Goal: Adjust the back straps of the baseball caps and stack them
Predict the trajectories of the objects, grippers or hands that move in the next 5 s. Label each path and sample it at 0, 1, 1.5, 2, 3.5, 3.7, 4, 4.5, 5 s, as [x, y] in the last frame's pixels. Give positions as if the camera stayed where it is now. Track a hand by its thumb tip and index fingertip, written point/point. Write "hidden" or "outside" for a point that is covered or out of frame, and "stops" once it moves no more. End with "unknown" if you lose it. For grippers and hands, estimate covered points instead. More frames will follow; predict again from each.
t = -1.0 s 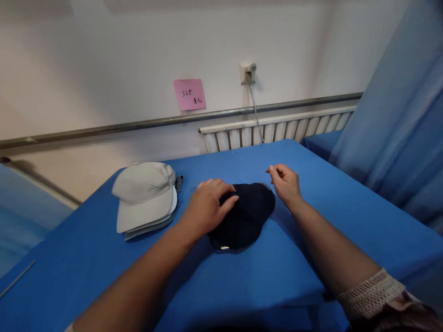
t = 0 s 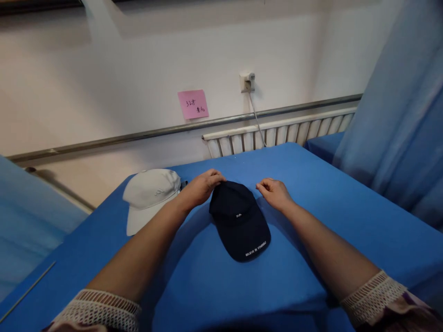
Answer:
navy baseball cap: [239, 218] [232, 213] [232, 215] [235, 216] hidden [291, 151] [291, 155] stops
beige baseball cap: [150, 196] [150, 196] [150, 196] [150, 196] [150, 196] [150, 196] [150, 196] [150, 196] [142, 203]
left hand: [219, 183]/[228, 184] [219, 180]/[226, 180] [219, 178]/[226, 177] [206, 204]/[211, 201] [213, 208]/[216, 209] [213, 208]/[216, 209] [214, 211]/[218, 211] [209, 214]/[214, 208] [176, 216]/[167, 197]
right hand: [258, 186]/[259, 192] [238, 249]/[240, 245] [247, 233]/[249, 239] [263, 246]/[265, 247] unknown

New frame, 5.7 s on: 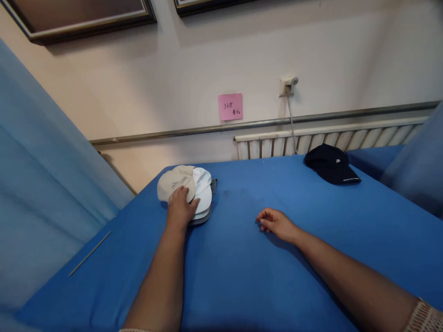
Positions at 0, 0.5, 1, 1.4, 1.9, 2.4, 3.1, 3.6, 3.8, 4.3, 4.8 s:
beige baseball cap: [176, 184] [176, 187] [171, 175] [260, 180] [269, 197] [263, 194] [257, 193] [259, 195] stops
left hand: [197, 196]/[190, 190] [175, 214]/[177, 212] [176, 190]/[171, 197] [221, 184]/[218, 191] [237, 194]/[234, 188] [255, 207]/[260, 204] [243, 198]/[246, 196] [237, 191]/[240, 188] [235, 193]/[237, 187] [263, 209]/[261, 209] [256, 202]/[256, 202]
right hand: [258, 223]/[259, 222] [258, 224]/[258, 223] [257, 221]/[255, 219] [309, 184]/[307, 181] [290, 191]/[289, 188] [283, 194]/[283, 196] [274, 205]/[272, 203] [285, 212]/[285, 214] [284, 220]/[284, 222] [283, 223]/[273, 220] [278, 225]/[272, 221]

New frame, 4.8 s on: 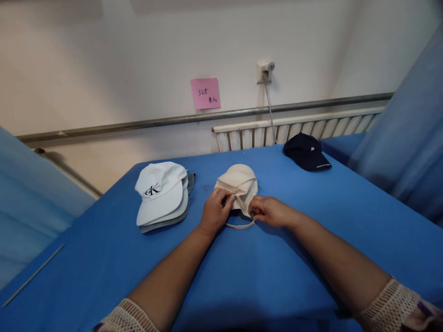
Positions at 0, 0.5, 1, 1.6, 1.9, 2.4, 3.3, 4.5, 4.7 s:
left hand: [234, 198]/[234, 198] [240, 222]/[242, 222] [239, 208]/[240, 210] [237, 206]/[235, 210] [239, 207]/[236, 212] [239, 208]/[236, 213] [240, 212]/[237, 217] stops
right hand: [256, 218]/[250, 215] [255, 211]/[252, 209] [252, 212]/[250, 208] [246, 213]/[248, 204] [246, 214]/[247, 206] [248, 218]/[243, 215] [251, 216]/[247, 213] stops

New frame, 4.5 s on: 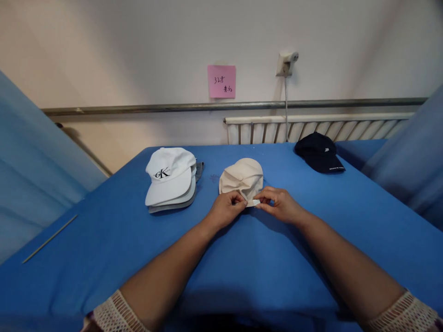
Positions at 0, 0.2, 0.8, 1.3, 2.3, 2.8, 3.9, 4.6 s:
left hand: [247, 203]/[244, 207] [246, 204]/[245, 207] [245, 203]/[244, 207] [248, 202]/[246, 206] [249, 203]/[248, 205] stops

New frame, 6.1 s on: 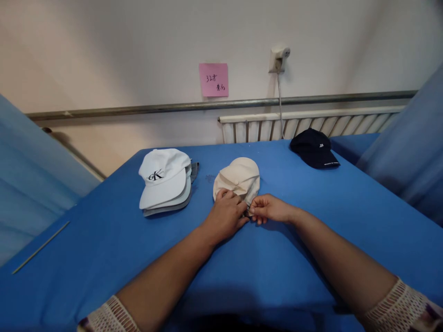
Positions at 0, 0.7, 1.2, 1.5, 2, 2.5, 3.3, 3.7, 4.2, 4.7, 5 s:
left hand: [250, 218]/[245, 215] [246, 210]/[244, 208] [246, 202]/[244, 197] [244, 200]/[242, 196] [243, 201]/[240, 197] [244, 201]/[243, 195] [246, 202]/[242, 200] [248, 205]/[244, 200] [248, 205]/[247, 198] [249, 203]/[245, 201] [249, 202]/[248, 198]
right hand: [248, 213]/[252, 215] [253, 196]/[259, 201] [252, 193]/[253, 189] [251, 192]/[254, 190] [248, 196]/[251, 192] [247, 197]/[253, 192] [247, 195]/[249, 194] [249, 192]/[253, 196] stops

